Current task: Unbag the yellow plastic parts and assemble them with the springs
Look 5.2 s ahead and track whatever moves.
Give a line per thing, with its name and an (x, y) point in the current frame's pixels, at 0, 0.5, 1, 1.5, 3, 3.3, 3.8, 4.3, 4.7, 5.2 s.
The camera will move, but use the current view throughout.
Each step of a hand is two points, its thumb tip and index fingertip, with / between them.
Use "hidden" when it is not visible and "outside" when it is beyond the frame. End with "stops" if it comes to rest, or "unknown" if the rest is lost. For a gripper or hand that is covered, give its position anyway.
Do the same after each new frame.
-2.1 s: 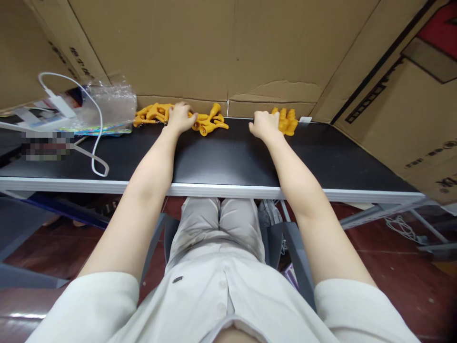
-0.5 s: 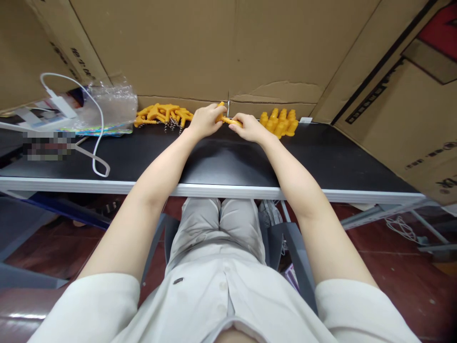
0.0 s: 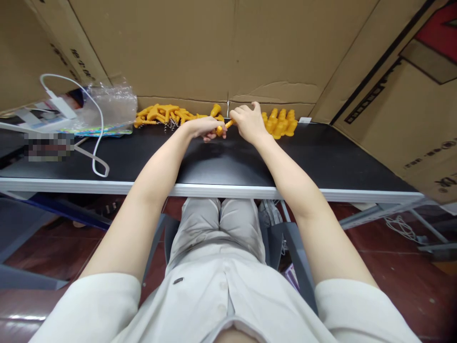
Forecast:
yellow T-handle corkscrew: (222, 129) (221, 130) (217, 124) (216, 124) (161, 102) (164, 102) (172, 105) hidden hidden hidden
yellow plastic corkscrew sleeve: (233, 122) (233, 125) (233, 115) (234, 114) (281, 115) hidden hidden hidden hidden hidden
yellow T-handle corkscrew: hidden hidden hidden hidden hidden hidden hidden hidden (208, 97) (225, 94)
yellow plastic corkscrew sleeve: hidden hidden hidden hidden (196, 125) (196, 125) (196, 125) (199, 116) (202, 106) (240, 112)
left hand: (228, 132)/(224, 139) (223, 136)/(220, 140) (221, 124)/(216, 133) (224, 119)/(216, 132) (180, 119)/(167, 104) (181, 118)/(172, 103) (189, 119)/(188, 109) (196, 116)/(194, 111) (209, 103)/(206, 101) (232, 123)/(241, 112)
right hand: (237, 117)/(226, 120) (235, 124)/(226, 125) (233, 112)/(225, 111) (238, 113)/(227, 111) (274, 111)/(280, 111) (263, 119)/(266, 118) (253, 123)/(257, 120) (249, 124)/(252, 122) (238, 114)/(240, 122) (232, 98)/(238, 113)

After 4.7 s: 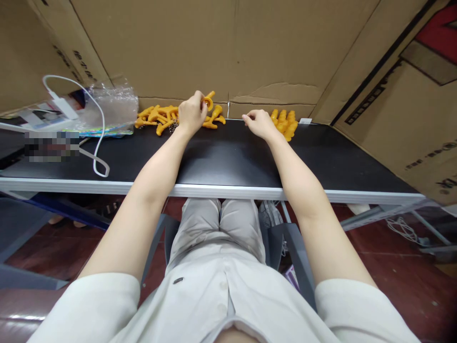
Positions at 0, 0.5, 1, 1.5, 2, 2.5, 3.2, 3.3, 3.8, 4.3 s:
yellow T-handle corkscrew: (208, 98) (226, 95) (222, 111) (222, 121) (224, 126) (223, 124) (180, 93) (172, 97) (158, 104) (167, 105)
yellow plastic corkscrew sleeve: (202, 107) (241, 113) (236, 122) (239, 118) (239, 123) (264, 111) (257, 128) stops
left hand: (209, 104)/(206, 102) (233, 124)/(241, 113) (215, 118)/(223, 104) (218, 127)/(222, 120) (221, 130)/(220, 130) (222, 130)/(223, 134) (184, 100)/(183, 96) (172, 104)/(172, 98) (167, 115)/(166, 109) (181, 117)/(174, 106)
right hand: (238, 115)/(240, 123) (232, 99)/(238, 113) (224, 120)/(235, 128) (239, 119)/(236, 117) (238, 126)/(236, 121) (260, 111)/(261, 109) (255, 125)/(255, 122) stops

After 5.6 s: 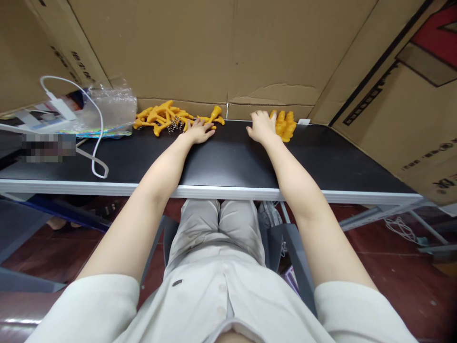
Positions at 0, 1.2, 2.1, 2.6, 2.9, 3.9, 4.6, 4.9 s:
yellow T-handle corkscrew: (211, 126) (226, 112) (221, 122) (221, 124) (221, 126) (207, 114) (164, 102) (159, 106)
yellow plastic corkscrew sleeve: hidden (237, 121) (235, 124) (237, 126) (235, 129) (246, 115) (245, 129) (245, 130)
left hand: (214, 130)/(213, 124) (220, 120)/(230, 109) (219, 128)/(220, 121) (219, 130)/(220, 123) (218, 130)/(220, 124) (206, 120)/(205, 113) (183, 114)/(175, 101) (184, 120)/(174, 104)
right hand: (246, 127)/(248, 117) (236, 126)/(232, 121) (236, 128)/(230, 123) (238, 131)/(233, 123) (234, 131)/(232, 130) (246, 118)/(240, 110) (247, 126)/(241, 121) (248, 127)/(243, 122)

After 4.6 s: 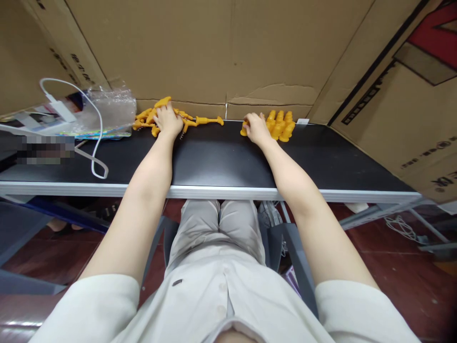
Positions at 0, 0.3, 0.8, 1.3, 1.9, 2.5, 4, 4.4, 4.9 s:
yellow T-handle corkscrew: (163, 103) (158, 108) (168, 108) (176, 112) (197, 130) stops
yellow T-handle corkscrew: (216, 120) (216, 120) (216, 120) (216, 120) (216, 120) (216, 120) (246, 107) (236, 115) (230, 125)
yellow plastic corkscrew sleeve: (201, 120) (201, 120) (201, 120) (201, 120) (201, 120) (201, 120) (239, 132) (242, 122) (240, 126)
left hand: (182, 115)/(174, 102) (184, 121)/(173, 105) (188, 121)/(175, 108) (182, 113)/(165, 99) (188, 112)/(178, 101) (201, 121)/(200, 110) (232, 128)/(236, 129) (236, 118)/(238, 109) (230, 127)/(231, 124)
right hand: (246, 126)/(240, 121) (247, 127)/(243, 122) (249, 131)/(247, 121) (249, 133)/(246, 118) (246, 133)/(245, 119) (244, 133)/(243, 118) (235, 117)/(234, 119) (245, 124)/(240, 123) (239, 126)/(237, 126)

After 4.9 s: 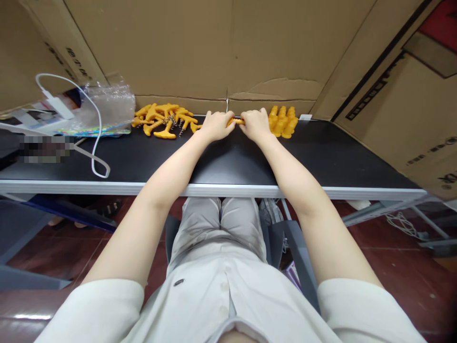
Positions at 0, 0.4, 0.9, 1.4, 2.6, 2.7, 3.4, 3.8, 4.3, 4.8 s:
yellow T-handle corkscrew: (231, 121) (227, 118) (225, 117) (224, 119) (222, 118) (222, 118) (200, 105) (182, 112) (181, 112) (187, 109)
left hand: (231, 124)/(233, 121) (224, 124)/(227, 115) (222, 124)/(223, 114) (221, 124)/(222, 114) (216, 123)/(217, 116) (216, 123)/(217, 116) (200, 112)/(197, 103) (190, 124)/(185, 114) (191, 123)/(187, 114) (188, 107)/(185, 108)
right hand: (240, 122)/(239, 123) (235, 124)/(237, 122) (239, 124)/(236, 117) (236, 125)/(235, 123) (242, 123)/(239, 117) (243, 123)/(240, 117) (242, 117)/(243, 109) (242, 134)/(242, 123) (241, 137)/(241, 122) (239, 137)/(240, 121)

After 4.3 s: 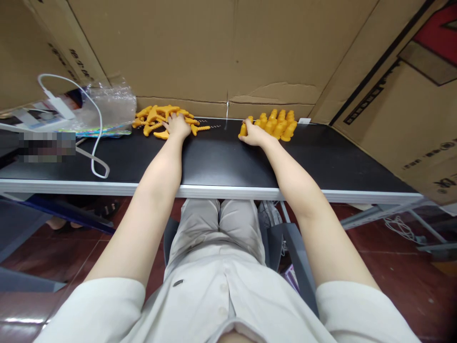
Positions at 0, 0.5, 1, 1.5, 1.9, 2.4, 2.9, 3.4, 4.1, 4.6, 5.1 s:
yellow T-handle corkscrew: (182, 113) (187, 110) (206, 115) (213, 116) (215, 119) (213, 121) (215, 121) (219, 120) (219, 118) stops
yellow plastic corkscrew sleeve: (243, 131) (243, 130) (241, 130) (243, 119) (245, 118) (244, 119) (244, 120) (239, 121) (238, 118) stops
left hand: (191, 124)/(188, 116) (189, 109)/(186, 110) (204, 119)/(205, 114) (209, 121)/(210, 115) (211, 123)/(213, 117) (210, 125)/(211, 119) (210, 125)/(212, 119) (214, 125)/(217, 119) (214, 123)/(216, 113) stops
right hand: (241, 139)/(241, 124) (239, 139)/(240, 124) (241, 136)/(241, 126) (241, 126)/(240, 118) (240, 119)/(242, 116) (246, 125)/(241, 117) (249, 124)/(242, 119) (240, 126)/(234, 120) (237, 122)/(236, 110) (234, 105)/(244, 120) (236, 107)/(243, 118)

